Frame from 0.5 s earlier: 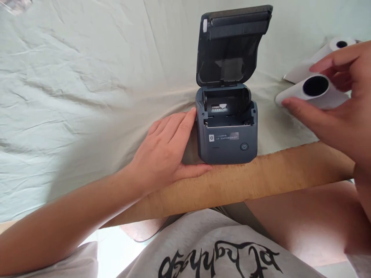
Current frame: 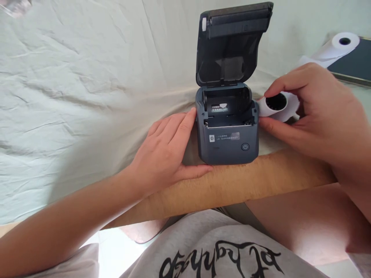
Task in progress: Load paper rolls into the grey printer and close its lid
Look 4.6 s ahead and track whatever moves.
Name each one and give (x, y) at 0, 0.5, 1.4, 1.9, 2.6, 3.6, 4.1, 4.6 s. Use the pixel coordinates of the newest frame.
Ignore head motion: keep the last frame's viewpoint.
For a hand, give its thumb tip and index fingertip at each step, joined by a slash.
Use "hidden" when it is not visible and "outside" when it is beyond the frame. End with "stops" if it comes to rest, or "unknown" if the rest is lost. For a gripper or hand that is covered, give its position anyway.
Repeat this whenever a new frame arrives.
grey label printer with hinged lid: (228, 122) (228, 122) (228, 122) (229, 122) (228, 124) (228, 127) (231, 138) (230, 132)
thin white paper roll: (277, 107) (242, 91) (229, 121) (230, 124) (231, 142) stops
left hand: (214, 170)/(204, 111) (215, 172)/(204, 110) (211, 167)/(222, 133) (209, 161)/(222, 144) (212, 169)/(214, 118) (210, 174)/(202, 115) (215, 179)/(209, 127) (217, 179)/(212, 119)
right hand: (252, 111)/(248, 101) (236, 93)/(226, 82) (287, 104)/(260, 99) unknown

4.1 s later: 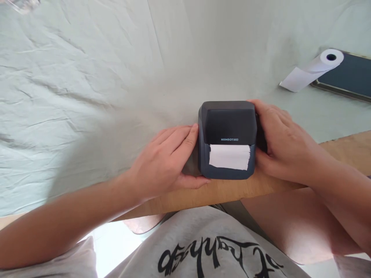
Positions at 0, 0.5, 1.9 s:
left hand: (211, 178)/(208, 129) (213, 177)/(210, 121) (207, 166)/(209, 127)
right hand: (247, 142)/(229, 110) (247, 137)/(234, 98) (240, 132)/(238, 82)

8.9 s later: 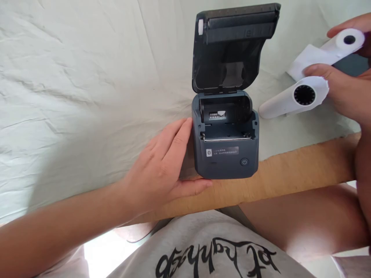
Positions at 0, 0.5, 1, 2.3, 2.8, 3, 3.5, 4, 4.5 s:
thick white paper roll: hidden hidden (306, 118) (224, 129) (227, 138) (246, 125) (356, 48) stops
left hand: (215, 181)/(200, 117) (216, 184)/(203, 120) (212, 186)/(199, 116) (206, 180)/(221, 150) (206, 164)/(205, 118) unknown

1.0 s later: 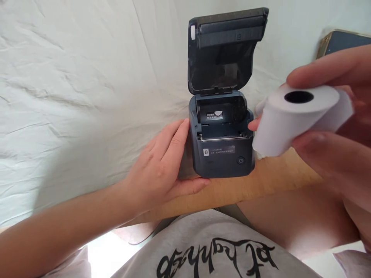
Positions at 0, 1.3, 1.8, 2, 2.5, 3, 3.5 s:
thick white paper roll: (301, 116) (221, 129) (225, 137) (243, 124) (345, 47) stops
left hand: (210, 185)/(196, 116) (204, 179)/(218, 149) (205, 163)/(202, 118) unknown
right hand: (286, 128)/(267, 68) (229, 154)/(233, 155) unknown

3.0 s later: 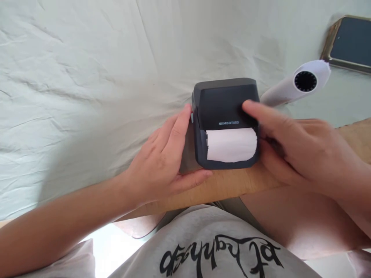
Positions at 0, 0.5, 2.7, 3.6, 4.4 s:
thin white paper roll: (294, 86) (294, 86) (294, 86) (286, 89) (272, 96)
left hand: (209, 169)/(197, 102) (209, 176)/(202, 109) (214, 176)/(200, 109) (211, 174)/(199, 113) (211, 176)/(201, 112)
right hand: (266, 135)/(230, 97) (255, 139)/(234, 92) unknown

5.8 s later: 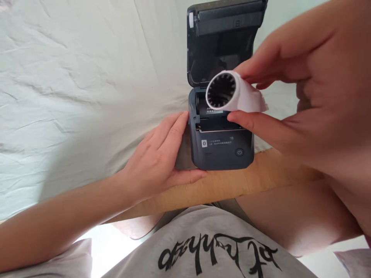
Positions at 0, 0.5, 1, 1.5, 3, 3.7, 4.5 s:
grey label printer with hinged lid: (221, 126) (221, 126) (221, 126) (221, 124) (223, 123) (226, 116) (224, 117)
thin white paper roll: (235, 93) (228, 94) (221, 120) (223, 125) (226, 148) stops
left hand: (206, 178)/(198, 111) (209, 178)/(200, 113) (207, 173)/(209, 123) (200, 170)/(214, 143) (207, 174)/(208, 115) (206, 156)/(211, 106) (207, 158)/(209, 106)
right hand: (224, 112)/(227, 79) (219, 92)/(223, 93) (219, 99)/(211, 74) (251, 71)/(248, 21) (238, 113)/(215, 86) (241, 99)/(220, 82) (242, 103)/(220, 81)

